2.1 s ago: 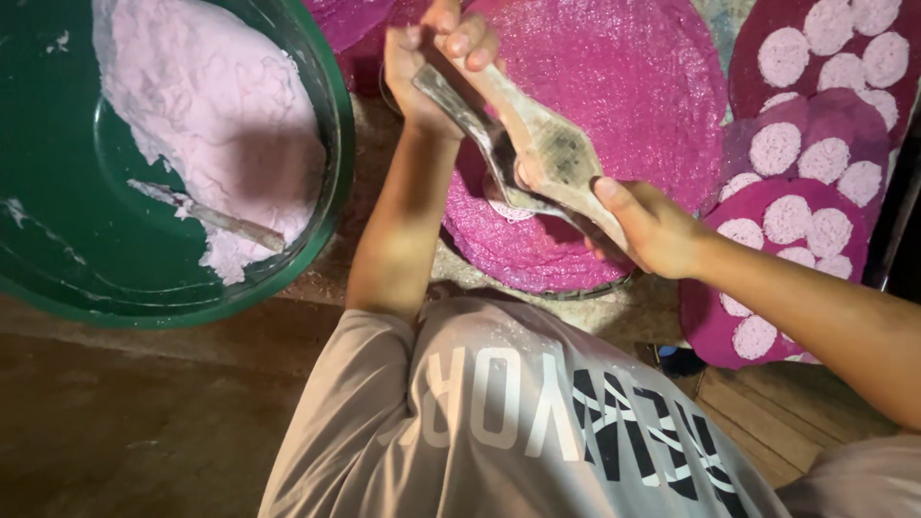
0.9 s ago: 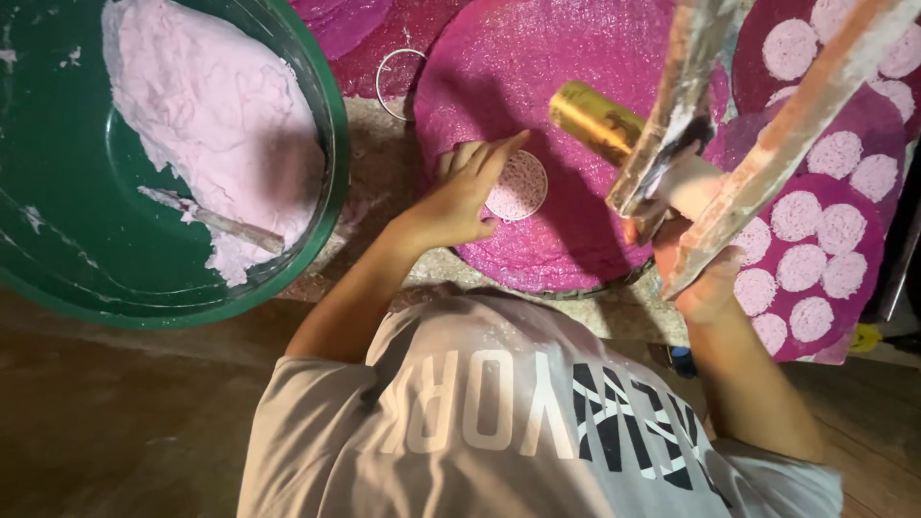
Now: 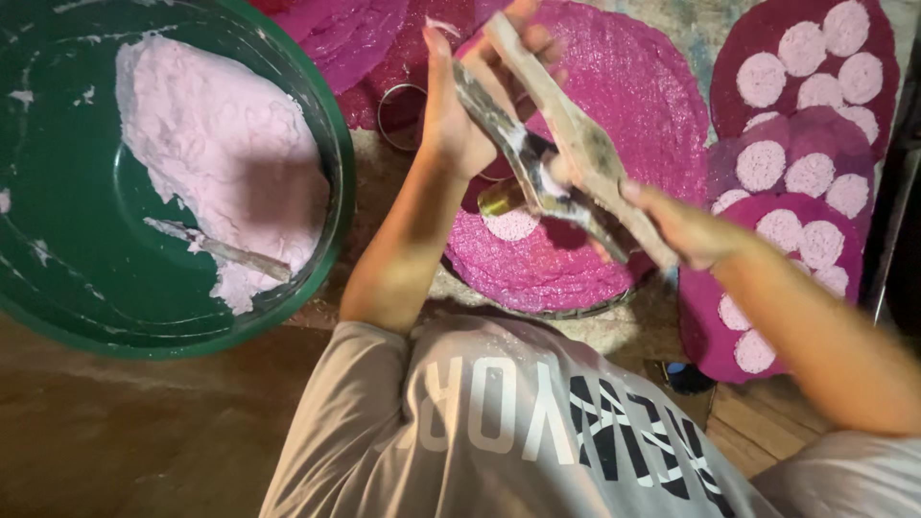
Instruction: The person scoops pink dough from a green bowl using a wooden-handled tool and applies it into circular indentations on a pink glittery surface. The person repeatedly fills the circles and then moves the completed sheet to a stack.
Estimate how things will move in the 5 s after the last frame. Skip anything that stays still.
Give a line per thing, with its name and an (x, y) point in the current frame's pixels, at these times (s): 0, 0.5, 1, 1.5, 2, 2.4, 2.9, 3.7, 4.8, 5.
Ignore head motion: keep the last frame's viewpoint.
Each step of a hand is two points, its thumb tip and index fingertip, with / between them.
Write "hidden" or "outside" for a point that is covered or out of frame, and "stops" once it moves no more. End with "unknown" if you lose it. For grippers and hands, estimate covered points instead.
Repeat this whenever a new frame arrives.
wooden dough press with brass cylinder: (564, 161) (510, 134) (505, 108) (516, 97) (496, 104) (679, 132) (781, 216) (503, 511) outside outside
white ring mold: (497, 155) (497, 155) (497, 155) (497, 155) (497, 155) (482, 160) (525, 120) (512, 110) stops
dough-covered knife: (219, 249) (219, 249) (219, 249) (219, 249) (219, 249) (219, 249) (219, 249) (219, 249) (141, 248) (66, 127)
left hand: (421, 45)/(524, 15) (379, 40)/(411, 64) (389, 7)/(416, 32) (406, 9)/(434, 29) (369, 14)/(425, 0) (464, 201)/(494, 118) (511, 169)/(549, 59) (457, 444)/(453, 439) outside outside
right hand: (632, 177)/(590, 200) (563, 140)/(572, 192) (552, 127)/(559, 158) (571, 116)/(577, 154) (551, 139)/(543, 154) (693, 216)/(633, 188) (766, 300)/(709, 253) outside/(589, 460) (163, 295)/(134, 261) (106, 191)/(100, 177)

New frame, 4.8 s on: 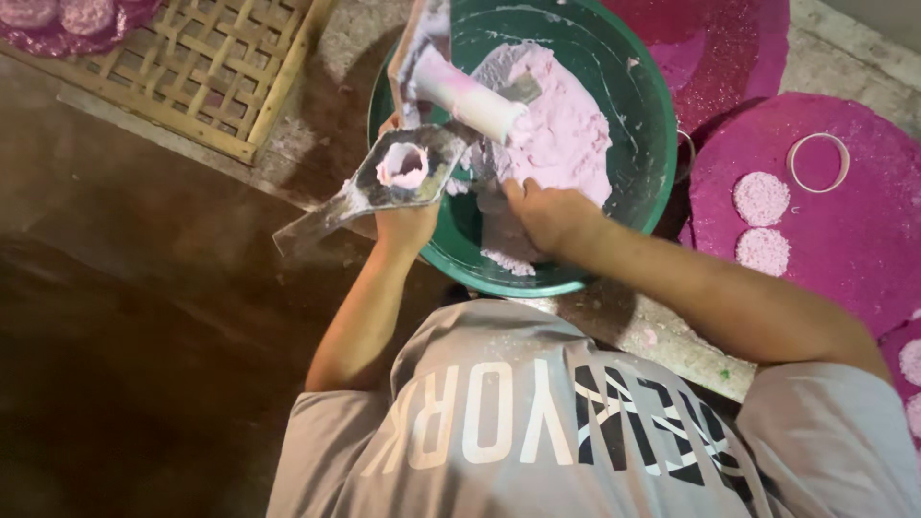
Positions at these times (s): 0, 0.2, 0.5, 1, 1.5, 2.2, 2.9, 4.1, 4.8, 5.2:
wooden dough press with brass cylinder: (410, 144) (399, 148) (396, 144) (392, 138) (486, 148) (528, 132) (508, 149) (449, 58) outside (724, 230)
dough-covered knife: (492, 187) (506, 90) (505, 96) (476, 187) (618, 190) (569, 170) (545, 188) (516, 161) (541, 161) (546, 155)
left hand: (442, 163)/(414, 131) (434, 177)/(419, 157) (432, 181)/(417, 159) (426, 166)/(397, 123) (515, 176)/(509, 103) (551, 188)/(551, 111) (529, 190)/(542, 109) (484, 80)/outside (449, 49)/(443, 32) (638, 267)/(675, 229)
right hand: (522, 219)/(514, 189) (543, 132)/(541, 122) (484, 113)/(486, 103) (508, 214)/(510, 211) (661, 197)/(635, 199) (614, 194)/(626, 186) (574, 208)/(573, 192) (533, 194)/(531, 146) (553, 178)/(551, 132) outside

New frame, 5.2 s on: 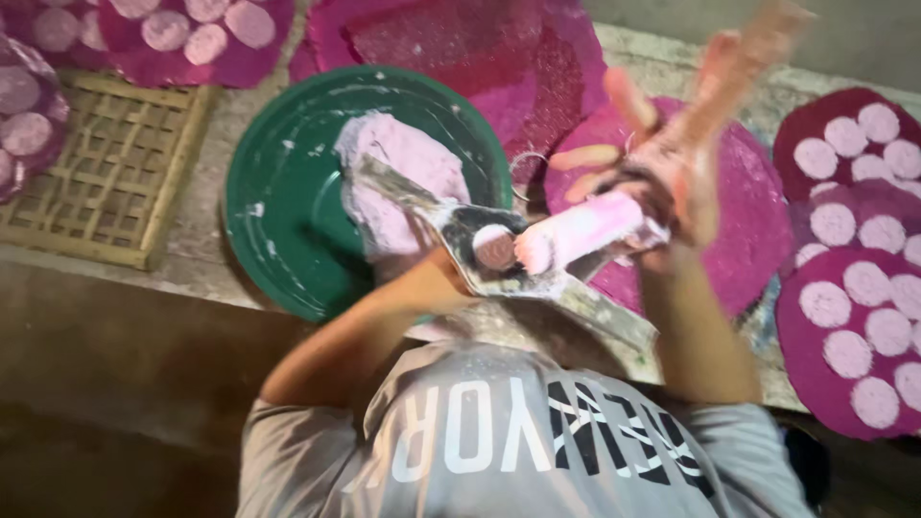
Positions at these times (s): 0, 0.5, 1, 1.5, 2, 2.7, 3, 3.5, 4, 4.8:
wooden dough press with brass cylinder: (554, 245) (696, 297) (831, 253) outside outside (911, 263) (891, 232) (855, 226) (720, 221) (672, 181)
white ring mold: (654, 150) (654, 150) (654, 150) (654, 150) (654, 150) (654, 150) (654, 150) (642, 195) (647, 202) (647, 202)
dough-covered knife: (440, 204) (456, 194) stops
round pink glittery sheet: (669, 213) (669, 213) (658, 193) (650, 201) (649, 189) (654, 209) (684, 197) (699, 194) stops
left hand: (511, 291)/(532, 250) (672, 328)/(680, 288) (623, 120)/(615, 89) (732, 256)/(740, 213) (724, 246)/(729, 242) (557, 191)/(550, 191) (616, 220)/(624, 175) (628, 230)/(638, 221) (626, 130)/(695, 99) (573, 131)/(594, 131)
right hand: (695, 176)/(709, 57) (756, 331)/(798, 249) (838, 345)/(788, 283) (870, 365)/(853, 314) (873, 365)/(851, 318) (862, 342)/(835, 286) (854, 313)/(820, 259) (826, 306)/(797, 267) (791, 235)/(716, 272) (730, 190)/(724, 233)

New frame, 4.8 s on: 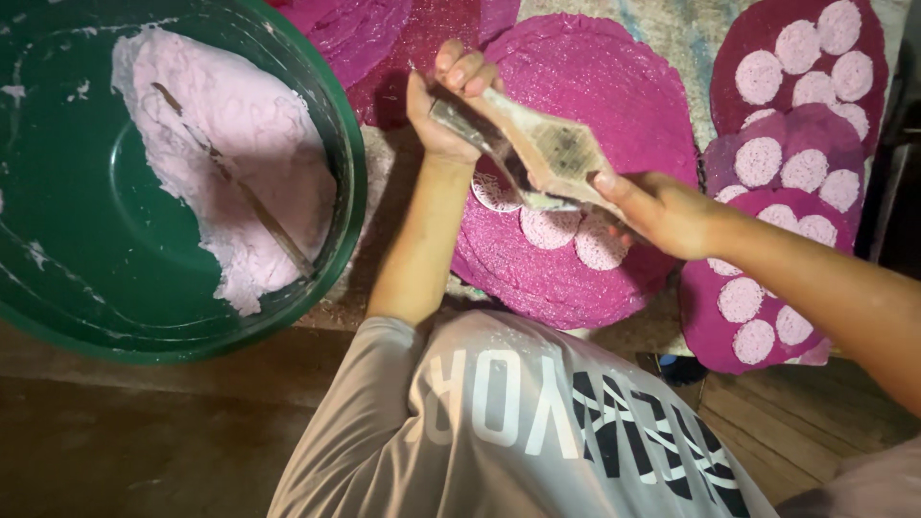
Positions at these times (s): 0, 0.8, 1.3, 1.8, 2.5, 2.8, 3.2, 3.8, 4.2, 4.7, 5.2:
wooden dough press with brass cylinder: (540, 155) (549, 137) (524, 144) (745, 186) (790, 223) (780, 224) (775, 221) (750, 205) (579, 142) (534, 102) (532, 74)
white ring mold: (498, 183) (498, 183) (498, 183) (510, 170) (510, 173) (505, 171) (509, 172) (526, 110) (524, 116) (520, 125) (520, 125)
left hand: (413, 75)/(441, 77) (435, 44)/(455, 48) (401, 32)/(444, 32) (527, 197)/(532, 161) (519, 158)/(524, 157) (501, 160)/(511, 149) (497, 212)/(521, 121) (531, 124)/(534, 49) outside/(539, 8) outside/(442, 26) outside/(442, 0)
right hand: (602, 177)/(600, 217) (599, 170)/(597, 208) (583, 179)/(561, 171) (772, 281)/(716, 204) (804, 317)/(732, 242) (789, 316)/(719, 242) (786, 311)/(723, 239) (772, 295)/(707, 230) (636, 159)/(607, 202) (588, 116)/(593, 166) (579, 102)/(586, 131)

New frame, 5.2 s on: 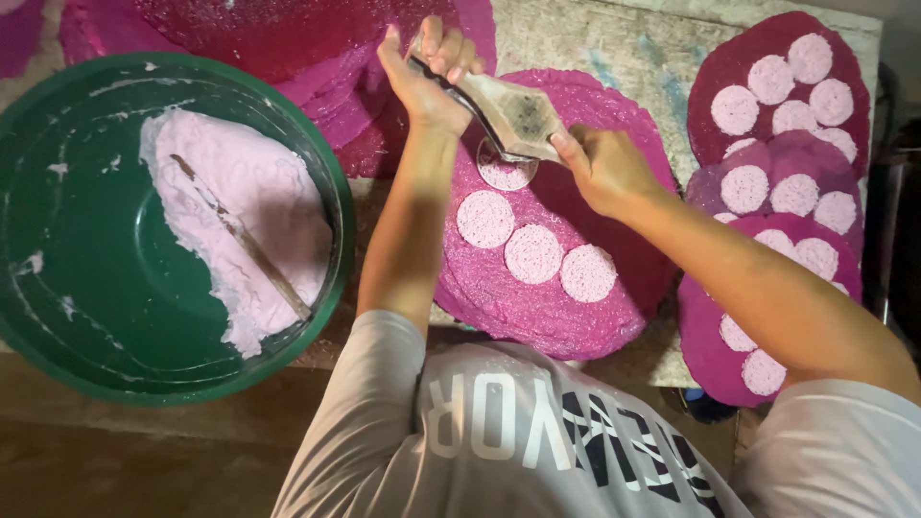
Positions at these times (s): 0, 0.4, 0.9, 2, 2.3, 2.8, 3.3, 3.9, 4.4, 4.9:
wooden dough press with brass cylinder: (511, 115) (530, 114) (523, 111) (769, 218) (798, 241) (549, 369) outside outside outside outside
white ring mold: (507, 161) (507, 161) (507, 161) (540, 159) (568, 167) (535, 177) stops
dough-covered knife: (242, 236) (242, 236) (242, 236) (242, 236) (242, 236) (242, 236) (242, 236) (242, 236) (55, 199) (195, 263)
left hand: (391, 27)/(424, 59) (419, 32)/(448, 58) (421, 32)/(470, 44) (550, 199)/(517, 99) (560, 206)/(552, 181) (575, 419)/(599, 352) outside/(273, 516) outside outside outside
right hand: (556, 136)/(568, 161) (577, 130)/(586, 154) (587, 125)/(593, 159) (768, 283)/(710, 264) (797, 309)/(736, 284) (628, 407)/(637, 353) outside (62, 228)/(101, 147) (60, 204)/(59, 194) (192, 316)/(193, 307)

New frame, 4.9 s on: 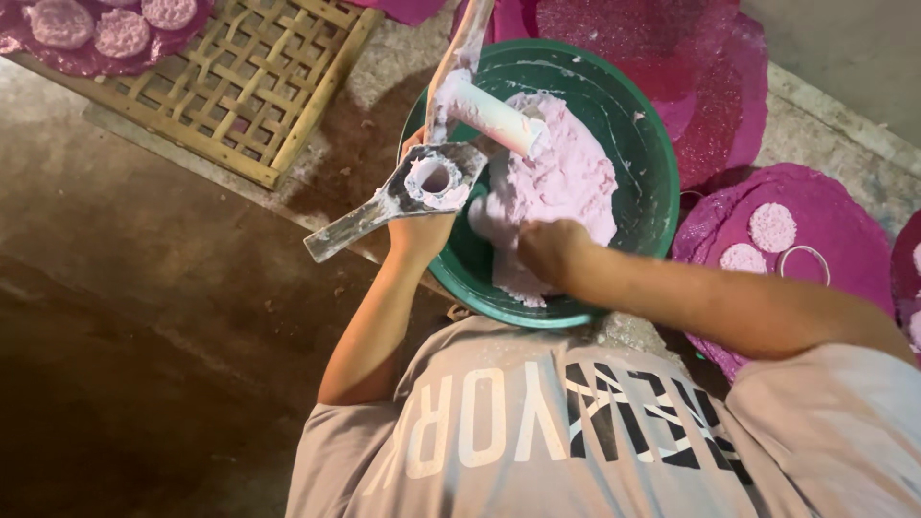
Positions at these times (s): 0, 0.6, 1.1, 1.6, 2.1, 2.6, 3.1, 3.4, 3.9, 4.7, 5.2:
wooden dough press with brass cylinder: (439, 151) (513, 188) (516, 174) (508, 167) (504, 162) (520, 187) (515, 177) (452, 115) (469, 99) (439, 61) (755, 295)
dough-covered knife: (504, 223) (643, 204) (628, 222) (625, 214) (643, 212) (568, 221) (680, 223) (589, 145) (576, 128) (562, 168) (610, 184)
left hand: (467, 174)/(447, 137) (528, 212)/(530, 164) (534, 229)/(533, 194) (523, 200)/(524, 146) (529, 190)/(520, 136) (538, 208)/(551, 163) (538, 206)/(551, 136) (492, 142)/(477, 96) (508, 120)/(480, 54) (468, 113)/(461, 83) (689, 313)/(702, 292)
right hand: (537, 258)/(535, 253) (680, 212)/(660, 201) (704, 252)/(687, 233) (717, 250)/(697, 228) (714, 238)/(697, 217) (601, 239)/(593, 216) (587, 214)/(586, 197) (658, 207)/(654, 177) (594, 193)/(586, 162) (569, 205)/(563, 169) outside

